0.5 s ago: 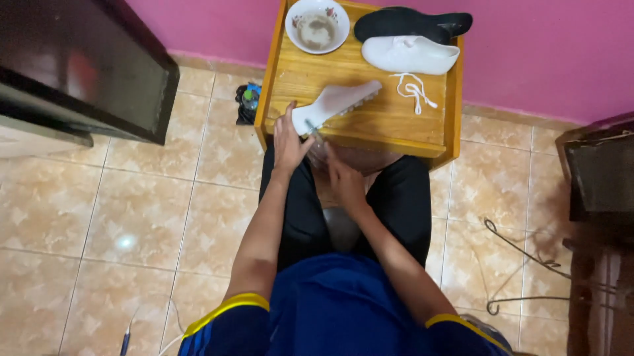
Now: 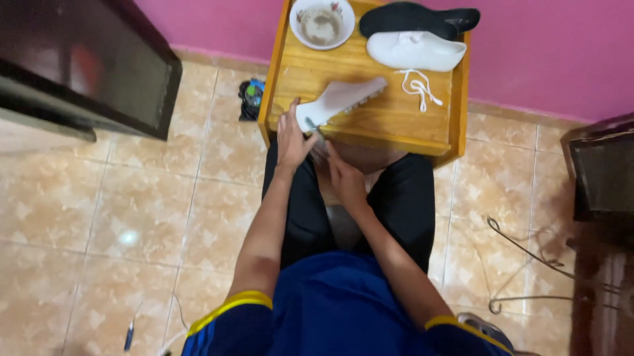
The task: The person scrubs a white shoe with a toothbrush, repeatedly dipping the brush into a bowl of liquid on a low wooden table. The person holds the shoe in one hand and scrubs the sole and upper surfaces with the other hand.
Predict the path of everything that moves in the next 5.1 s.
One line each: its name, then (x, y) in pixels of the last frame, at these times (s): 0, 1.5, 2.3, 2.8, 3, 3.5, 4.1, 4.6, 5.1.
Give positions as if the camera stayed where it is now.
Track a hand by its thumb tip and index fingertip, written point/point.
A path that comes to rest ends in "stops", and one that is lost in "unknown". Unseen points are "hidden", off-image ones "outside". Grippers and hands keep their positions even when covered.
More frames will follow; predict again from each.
toothbrush: (319, 134) (388, 102) (387, 106) (378, 108) (334, 133) (317, 135) (325, 134) (332, 135) (356, 122)
right hand: (331, 164)/(328, 145) (388, 119)/(390, 125) (384, 124)/(385, 115) (384, 137)/(385, 115) (343, 161)/(342, 144) (329, 163)/(328, 143) (337, 160)/(333, 142) (339, 159)/(339, 141) (361, 151)/(363, 133)

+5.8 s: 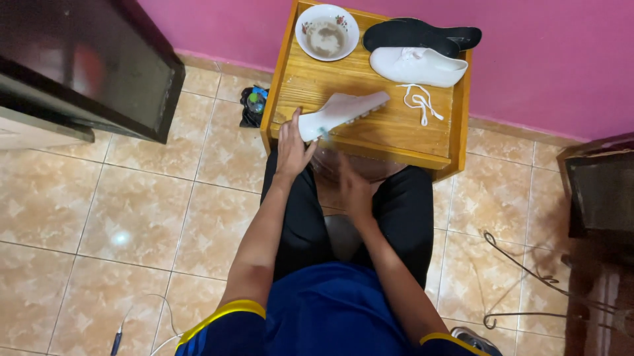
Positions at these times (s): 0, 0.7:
right hand: (341, 171)/(342, 152) (355, 169)/(354, 151)

